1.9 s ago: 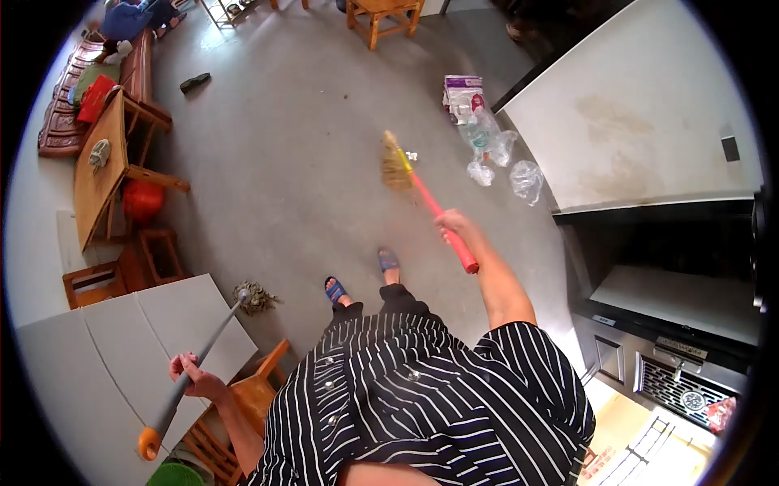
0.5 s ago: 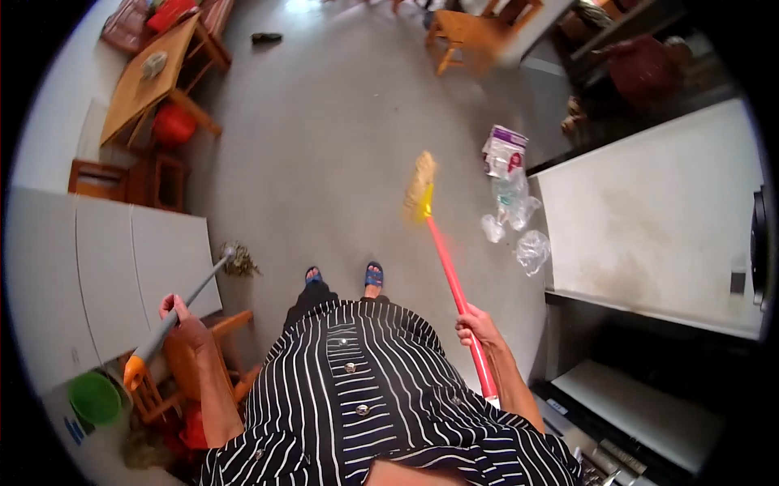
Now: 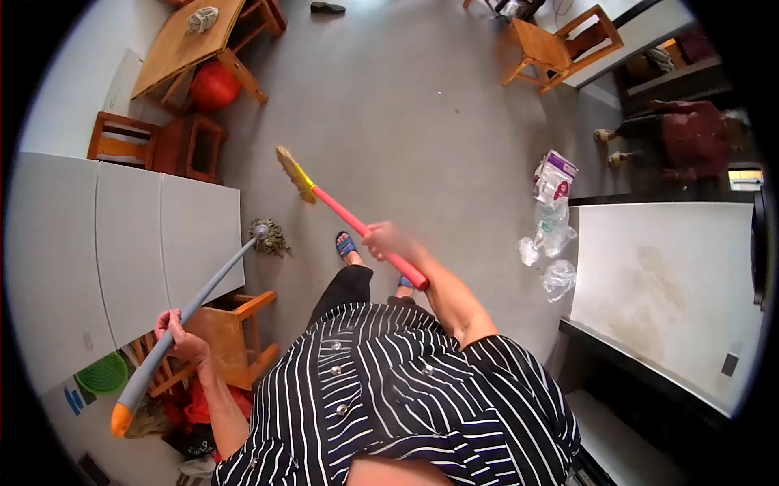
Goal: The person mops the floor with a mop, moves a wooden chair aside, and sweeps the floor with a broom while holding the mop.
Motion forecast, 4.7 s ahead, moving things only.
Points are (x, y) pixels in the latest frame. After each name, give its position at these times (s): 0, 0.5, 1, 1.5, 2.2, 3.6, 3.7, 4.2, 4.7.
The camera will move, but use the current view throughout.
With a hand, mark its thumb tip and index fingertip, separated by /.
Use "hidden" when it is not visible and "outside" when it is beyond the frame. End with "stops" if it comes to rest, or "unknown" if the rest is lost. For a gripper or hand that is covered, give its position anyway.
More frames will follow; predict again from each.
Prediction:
straw broom with red handle: (338, 210) (475, 211) (418, 174) (337, 133) (466, 174) (230, 67) (224, 64) (262, 71) (250, 76)
string mop with grey handle: (203, 293) (180, 316) (185, 340) (212, 350) (192, 360) (260, 309) (261, 310) (258, 307) (250, 308)
left hand: (169, 318)/(170, 316) (149, 335)/(146, 331) (153, 354)/(156, 353) (191, 366)/(195, 366) (154, 379)/(161, 378) (209, 444)/(212, 435) (209, 444)/(211, 434) (194, 427)/(199, 419) (185, 421)/(191, 414)
right hand: (368, 243)/(368, 241) (482, 243)/(484, 247) (445, 225)/(448, 222) (375, 155)/(381, 158) (493, 233)/(495, 231) (257, 83)/(253, 83) (243, 76)/(240, 77) (299, 88)/(301, 91) (299, 112)/(303, 103)

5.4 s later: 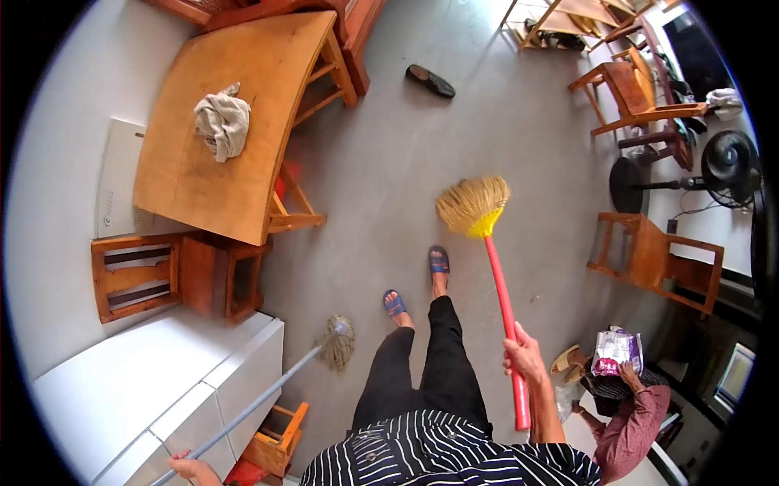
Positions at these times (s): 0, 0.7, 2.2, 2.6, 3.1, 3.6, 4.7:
straw broom with red handle: (497, 273) (460, 187) (583, 302) (587, 331) (553, 311) (589, 373) (298, 412)
string mop with grey handle: (252, 408) (262, 416) (265, 422) (283, 419) (296, 419) (259, 419) outside
left hand: (170, 457)/(179, 454) (182, 471)/(191, 466) (187, 432)/(202, 441) (193, 422)/(213, 433) (216, 417)/(233, 431) (195, 414)/(212, 425) unknown
right hand: (508, 343)/(516, 321) (478, 222)/(471, 215) (588, 343)/(586, 339) (590, 390)/(586, 382) (560, 361)/(554, 353) (586, 398)/(587, 396) (318, 395)/(326, 398)

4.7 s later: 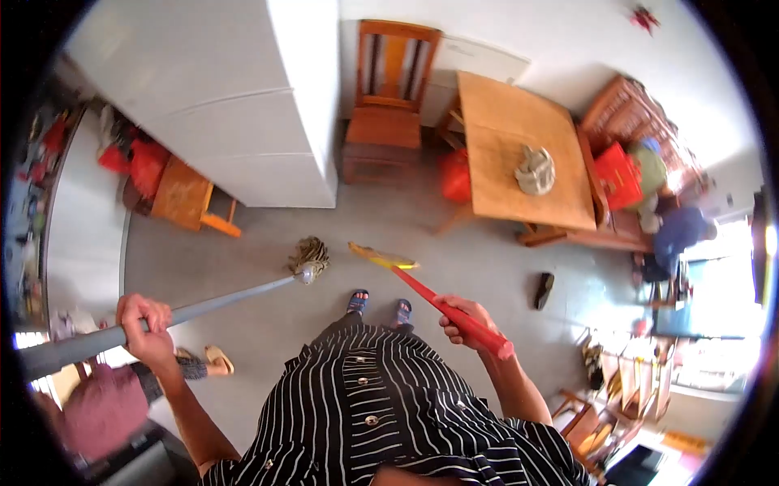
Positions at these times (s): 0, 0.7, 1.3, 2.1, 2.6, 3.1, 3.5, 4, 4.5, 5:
straw broom with red handle: (417, 288) (290, 242) (288, 196) (296, 197) (310, 184) (353, 147) (379, 115) (378, 116) (410, 194) (395, 266)
string mop with grey handle: (202, 307) (171, 386) (200, 371) (197, 363) (205, 346) (232, 330) (271, 311) (285, 310) (272, 328) (214, 407)
left hand: (131, 298)/(145, 313) (148, 378)/(157, 389) (182, 376)/(189, 382) (183, 365)/(188, 368) (183, 346)/(187, 356) (207, 334)/(212, 340) (243, 331)/(254, 336) (264, 343)/(273, 343) (243, 363)/(255, 364) (153, 476)/(164, 474)
right hand: (449, 301)/(438, 304) (288, 210)/(288, 216) (286, 146)/(280, 154) (302, 152)/(297, 157) (300, 146)/(311, 148) (352, 94)/(355, 98) (377, 77)/(381, 80) (380, 90)/(383, 92) (441, 202)/(439, 210) (417, 304)/(413, 291)

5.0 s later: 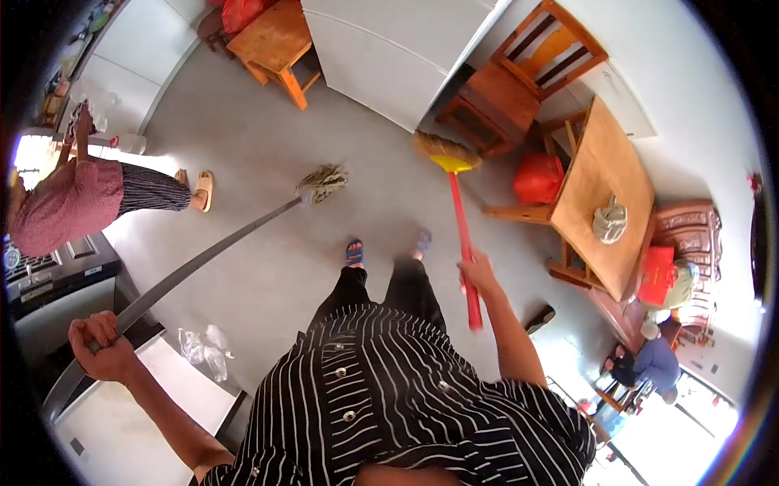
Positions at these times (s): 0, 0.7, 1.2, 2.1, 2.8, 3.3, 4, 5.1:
straw broom with red handle: (460, 215) (436, 369) (456, 344) (412, 424) (473, 326) (459, 423) (540, 375) (554, 429)
string mop with grey handle: (189, 267) (226, 311) (242, 326) (335, 333) (479, 373) (506, 377) (605, 402) (632, 379)
left hand: (77, 326)/(90, 328) (165, 324)/(173, 328) (193, 328)/(199, 333) (280, 299)/(276, 326) (496, 366)/(469, 380) (535, 362)/(515, 374) (658, 398)/(640, 406) (659, 365)/(655, 368)
right hand: (460, 266)/(462, 251) (444, 423)/(448, 409) (443, 402)/(456, 385) (385, 448)/(390, 443) (456, 365)/(459, 358) (431, 445)/(431, 444) (508, 405)/(511, 399) (539, 447)/(535, 444)

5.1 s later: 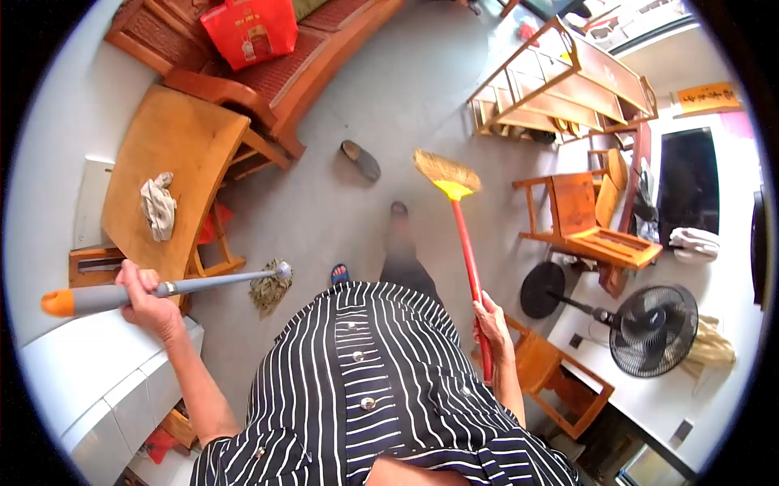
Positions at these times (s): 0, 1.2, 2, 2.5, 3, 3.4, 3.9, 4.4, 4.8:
straw broom with red handle: (465, 243) (491, 143) (373, 206) (452, 263) (480, 215) (427, 158) (366, 118) (404, 128) (387, 134)
string mop with grey handle: (198, 284) (267, 199) (260, 307) (259, 368) (283, 375) (280, 331) (287, 298) (284, 290) (280, 302)
left hand: (126, 265)/(135, 278) (216, 159)/(224, 173) (205, 312)/(215, 320) (202, 395)/(212, 400) (259, 402)/(257, 401) (259, 359)/(263, 363) (265, 359)/(274, 361) (262, 340)/(279, 338) (259, 360)/(271, 357)
right hand: (477, 305)/(479, 294) (521, 208)/(522, 195) (412, 242)/(410, 234) (495, 317)/(494, 301) (511, 277)/(510, 257) (464, 205)/(462, 191) (395, 140)/(392, 133) (457, 158)/(451, 148) (438, 169)/(433, 158)

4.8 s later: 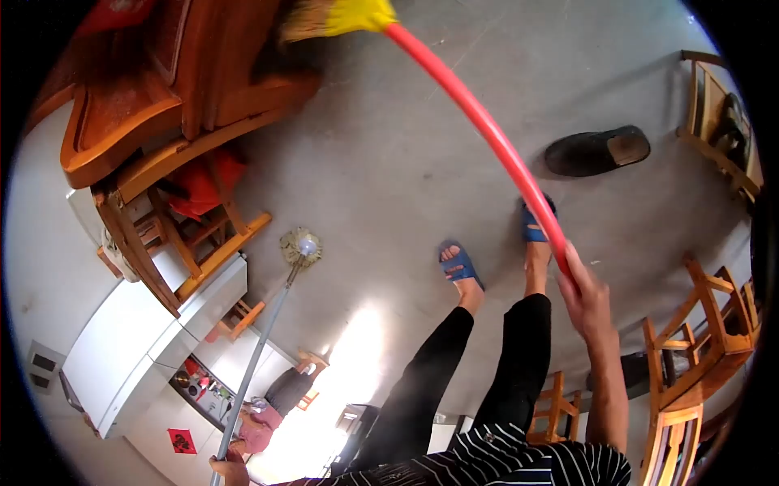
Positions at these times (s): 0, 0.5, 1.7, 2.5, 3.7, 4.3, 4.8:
straw broom with red handle: (460, 95) (362, 68) (417, 202) (276, 18) (458, 313) (355, 398) (338, 409)
string mop with grey handle: (259, 347) (264, 327) (237, 385) (262, 365) (231, 401) (234, 440) (253, 441)
left hand: (209, 454)/(219, 450) (193, 443)/(202, 437) (206, 450)/(214, 448) (243, 465)/(251, 461) (216, 451)/(217, 442) (235, 460)/(235, 453) (258, 462)/(259, 458)
right hand: (564, 277)/(569, 243) (397, 86)/(382, 71) (531, 425)/(550, 393) (394, 56)/(373, 23) outside outside/(437, 481) outside

